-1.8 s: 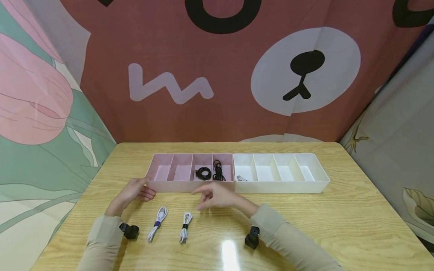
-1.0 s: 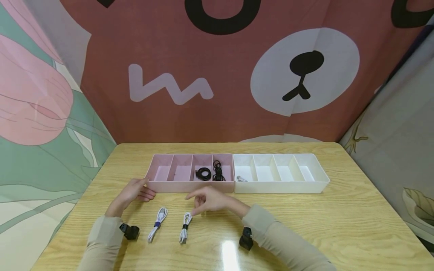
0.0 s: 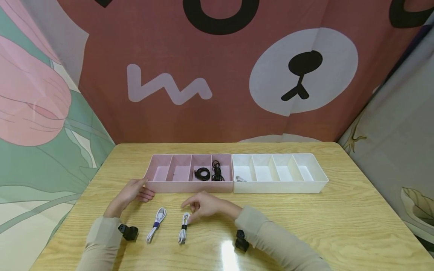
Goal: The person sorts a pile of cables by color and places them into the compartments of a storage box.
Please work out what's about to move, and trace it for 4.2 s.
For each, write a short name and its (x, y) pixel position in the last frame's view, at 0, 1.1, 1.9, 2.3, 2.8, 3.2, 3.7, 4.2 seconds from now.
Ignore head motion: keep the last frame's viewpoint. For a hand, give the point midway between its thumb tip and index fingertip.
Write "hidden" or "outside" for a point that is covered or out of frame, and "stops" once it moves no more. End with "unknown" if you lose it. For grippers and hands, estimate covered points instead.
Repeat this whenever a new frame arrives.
white cable with black strap: (184, 227) (185, 227) (185, 225) (185, 224) (185, 221) (185, 219) (187, 214) (189, 210)
right hand: (186, 216) (188, 221) (189, 219) (189, 218) (189, 216) (189, 213) (192, 208) (194, 205)

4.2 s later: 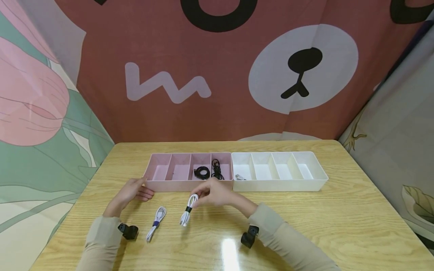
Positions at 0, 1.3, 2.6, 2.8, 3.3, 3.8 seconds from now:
white cable with black strap: (189, 209) (201, 195) (214, 183) (217, 182) (224, 179) (233, 174)
right hand: (193, 204) (206, 190) (220, 178) (222, 176) (230, 174) (240, 168)

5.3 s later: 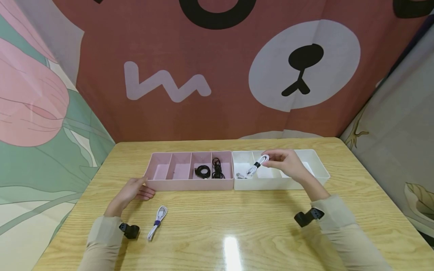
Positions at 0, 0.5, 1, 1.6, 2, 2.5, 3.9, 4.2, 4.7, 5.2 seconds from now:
white cable with black strap: (257, 165) (263, 162) (267, 162) (269, 162) (267, 166) (262, 169) stops
right hand: (265, 160) (270, 158) (274, 157) (275, 156) (273, 160) (272, 157) (267, 156) (264, 158) (255, 162) (245, 168)

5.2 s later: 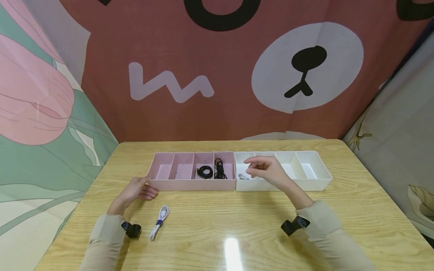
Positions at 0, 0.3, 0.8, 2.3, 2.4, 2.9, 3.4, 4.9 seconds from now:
right hand: (247, 168) (240, 170) (226, 175) (197, 194) (194, 197) (188, 200) (182, 201) (168, 208)

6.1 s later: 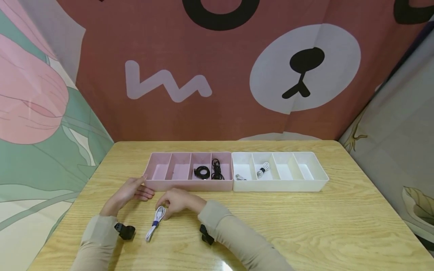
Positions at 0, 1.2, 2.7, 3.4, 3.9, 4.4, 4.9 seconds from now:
white cable with blue strap: (155, 224) (154, 223) (160, 216) (165, 213) (169, 210) (172, 208) (176, 205)
right hand: (161, 215) (166, 214) (171, 209) (177, 206) (182, 204) (186, 202) (190, 200)

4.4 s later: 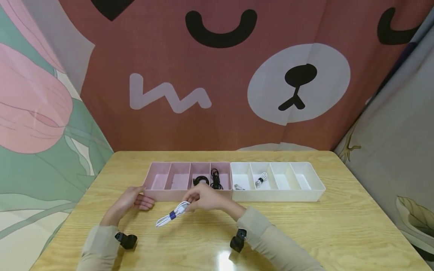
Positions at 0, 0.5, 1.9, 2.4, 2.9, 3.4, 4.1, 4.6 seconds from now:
white cable with blue strap: (172, 215) (176, 213) (191, 208) (197, 207) (205, 204) (213, 200) (223, 192) (232, 186)
right hand: (186, 210) (190, 208) (205, 204) (211, 204) (218, 201) (226, 198) (238, 191) (247, 188)

